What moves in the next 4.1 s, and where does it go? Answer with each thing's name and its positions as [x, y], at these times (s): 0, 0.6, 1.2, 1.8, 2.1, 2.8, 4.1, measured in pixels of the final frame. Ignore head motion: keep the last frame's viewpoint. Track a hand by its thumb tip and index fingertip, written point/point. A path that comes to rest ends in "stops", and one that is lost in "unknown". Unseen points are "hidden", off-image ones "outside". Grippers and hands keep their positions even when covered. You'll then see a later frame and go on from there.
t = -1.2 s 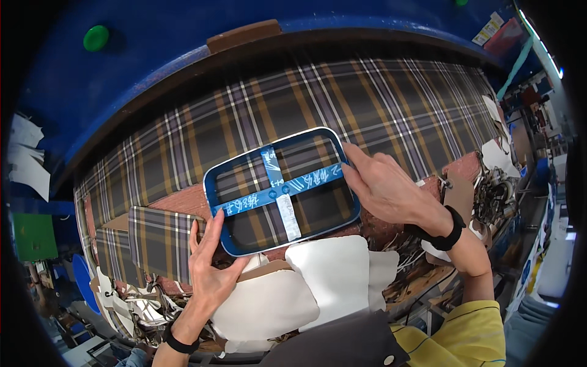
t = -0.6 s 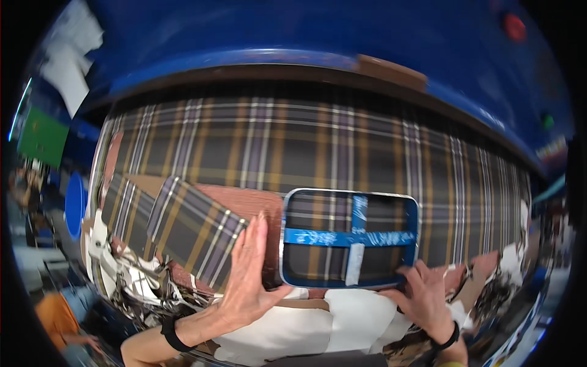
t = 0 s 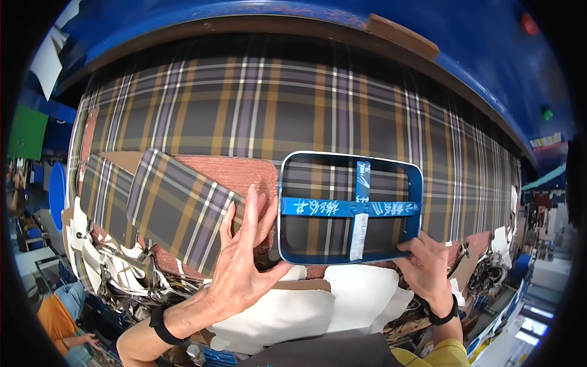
blue rectangular cutting die: [356, 209] [345, 213] [342, 208] [344, 207] [335, 199] hidden hidden
left hand: [288, 262]/[248, 185] [282, 266]/[271, 203] [272, 258]/[269, 198] [275, 254]/[272, 198] [276, 252]/[266, 192] [302, 325]/[296, 317] [307, 328]/[297, 324]
right hand: [394, 256]/[405, 250] [388, 263]/[396, 254] [381, 257]/[419, 208] [382, 254]/[421, 212] [374, 244]/[404, 203] [552, 247]/[548, 236] [413, 309]/[413, 311]

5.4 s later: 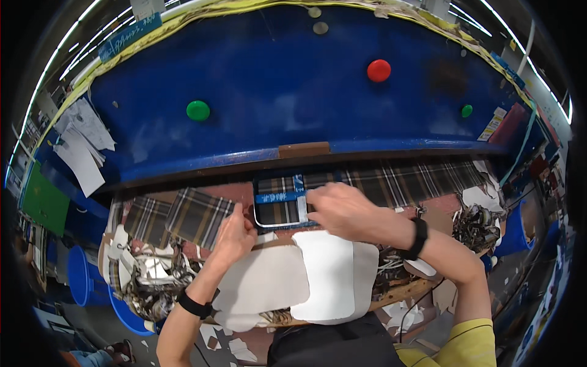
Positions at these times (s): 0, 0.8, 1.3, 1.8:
blue rectangular cutting die: [295, 196] [355, 136] [407, 168] [410, 179]
rounded rectangular plaid fabric piece: [288, 206] [288, 206] [299, 200] [300, 197]
left hand: [251, 231]/[245, 214] [261, 210]/[249, 179] [288, 231]/[293, 196] [287, 208]/[284, 197]
right hand: [313, 216]/[315, 205] [346, 147]/[345, 131] [399, 169]/[399, 163] [399, 182]/[396, 174]

